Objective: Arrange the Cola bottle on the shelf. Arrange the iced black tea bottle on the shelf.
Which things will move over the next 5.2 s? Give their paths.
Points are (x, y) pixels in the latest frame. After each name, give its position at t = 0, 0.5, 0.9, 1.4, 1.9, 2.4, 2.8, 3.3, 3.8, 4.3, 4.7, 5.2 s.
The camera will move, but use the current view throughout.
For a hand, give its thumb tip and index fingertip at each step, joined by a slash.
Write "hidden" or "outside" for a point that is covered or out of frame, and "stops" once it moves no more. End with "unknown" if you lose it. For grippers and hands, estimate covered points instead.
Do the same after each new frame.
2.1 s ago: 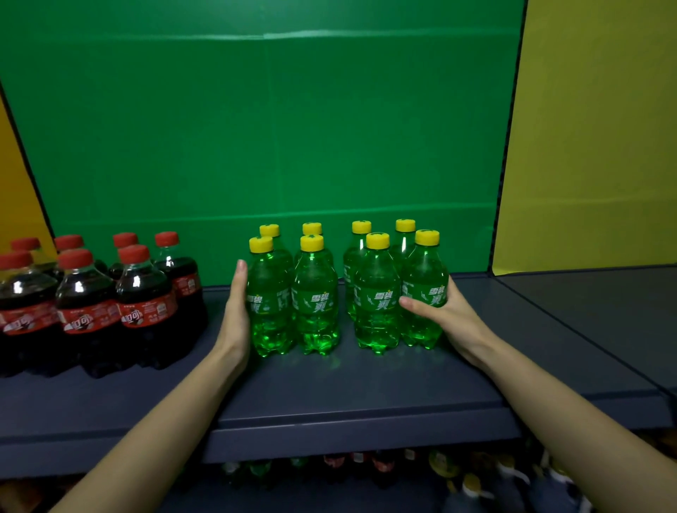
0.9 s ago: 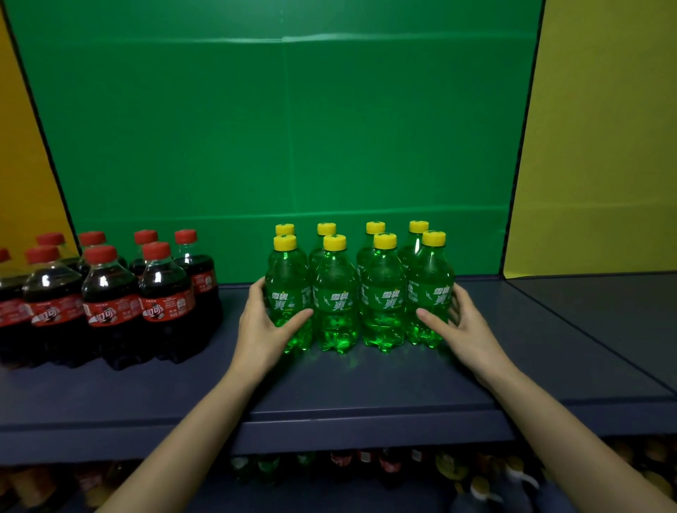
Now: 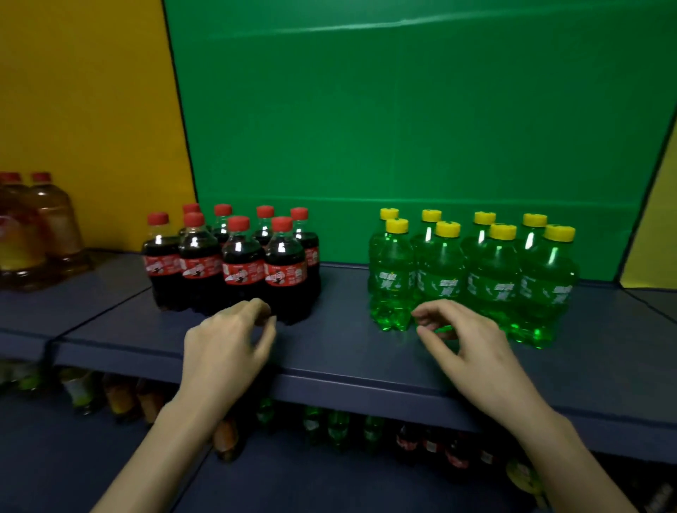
red-capped cola bottle: (164, 262) (164, 262) (174, 262) (188, 264) (197, 256) stops
red-capped cola bottle: (201, 264) (201, 264) (204, 265) (214, 265) (217, 265) (217, 265) (217, 265) (217, 265) (217, 265) hidden hidden hidden
red-capped cola bottle: (243, 270) (243, 270) (248, 270) (251, 268) (257, 268) (257, 268) (257, 268) (257, 268) hidden hidden hidden hidden
red-capped cola bottle: (190, 227) (190, 227) (190, 227) (190, 227) (190, 227) (203, 232) (194, 230) (165, 227) hidden hidden hidden hidden
red-capped cola bottle: (224, 235) (224, 235) (224, 235) (224, 235) (224, 235) (224, 235) (221, 228) (185, 225) hidden hidden hidden hidden
red-capped cola bottle: (266, 237) (266, 237) (266, 237) (266, 237) (266, 237) (266, 237) (264, 233) (214, 227) hidden hidden hidden hidden
red-capped cola bottle: (304, 248) (304, 248) (304, 248) (304, 248) (304, 248) (301, 237) (296, 237) (241, 233) hidden hidden hidden hidden
left hand: (274, 322)/(269, 324) (158, 303)/(138, 275) (184, 287)/(166, 242) (187, 282)/(168, 240) (152, 241)/(164, 235) (184, 269)/(199, 249) (182, 264)/(191, 248) (80, 294)/(80, 304) outside outside outside outside
right hand: (417, 330)/(409, 316) (267, 305)/(299, 266) (234, 290)/(311, 244) (248, 283)/(311, 243) (299, 265)/(326, 245) (306, 274)/(308, 250) (306, 270)/(306, 254) (234, 305)/(234, 299) outside outside outside outside

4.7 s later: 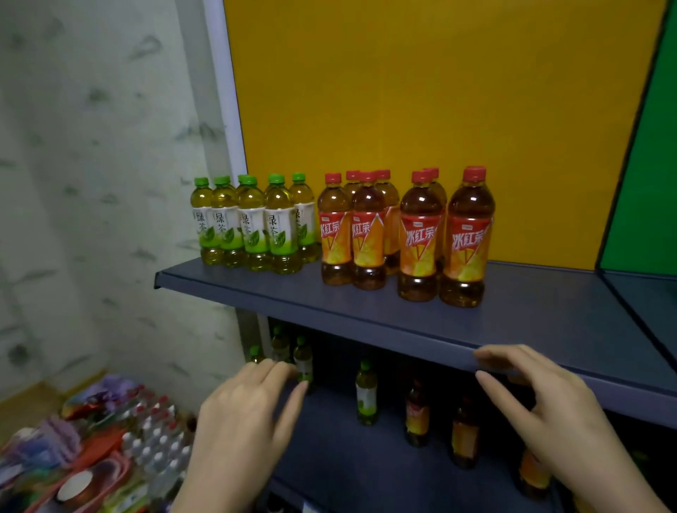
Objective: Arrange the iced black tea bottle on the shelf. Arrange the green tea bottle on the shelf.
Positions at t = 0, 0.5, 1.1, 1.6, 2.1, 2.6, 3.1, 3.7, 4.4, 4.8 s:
iced black tea bottle: (468, 238) (468, 238) (463, 238) (453, 237) stops
iced black tea bottle: (470, 216) (470, 216) (470, 216) (470, 216) (470, 216) (469, 198) (466, 198) (425, 193) hidden hidden
left hand: (305, 384)/(297, 388) (328, 273)/(306, 238) (353, 257)/(343, 229) (358, 257)/(344, 229) (329, 222)/(333, 227) (340, 252)/(346, 243) (343, 249)/(347, 241) (291, 259)/(291, 262) (196, 252)/(187, 235) (212, 250)/(211, 229)
right hand: (473, 379)/(466, 362) (459, 278)/(484, 246) (418, 261)/(470, 228) (417, 257)/(462, 228) (457, 251)/(472, 226) (465, 260)/(468, 241) (464, 257)/(464, 245) (440, 281)/(443, 282) (266, 256)/(272, 235) (267, 251)/(288, 232)

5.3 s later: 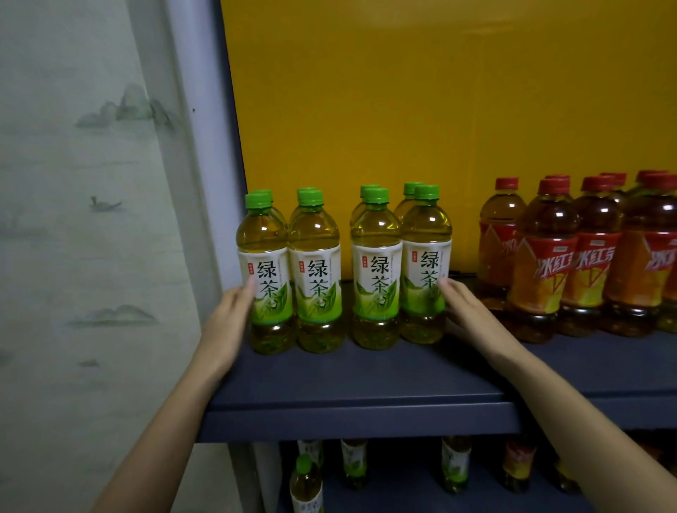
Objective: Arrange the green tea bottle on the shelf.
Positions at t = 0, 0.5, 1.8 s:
left hand: (262, 276)/(261, 281) (239, 252)/(280, 254) (276, 321)/(257, 290)
right hand: (433, 277)/(424, 269) (452, 239)/(407, 246) (421, 307)/(432, 281)

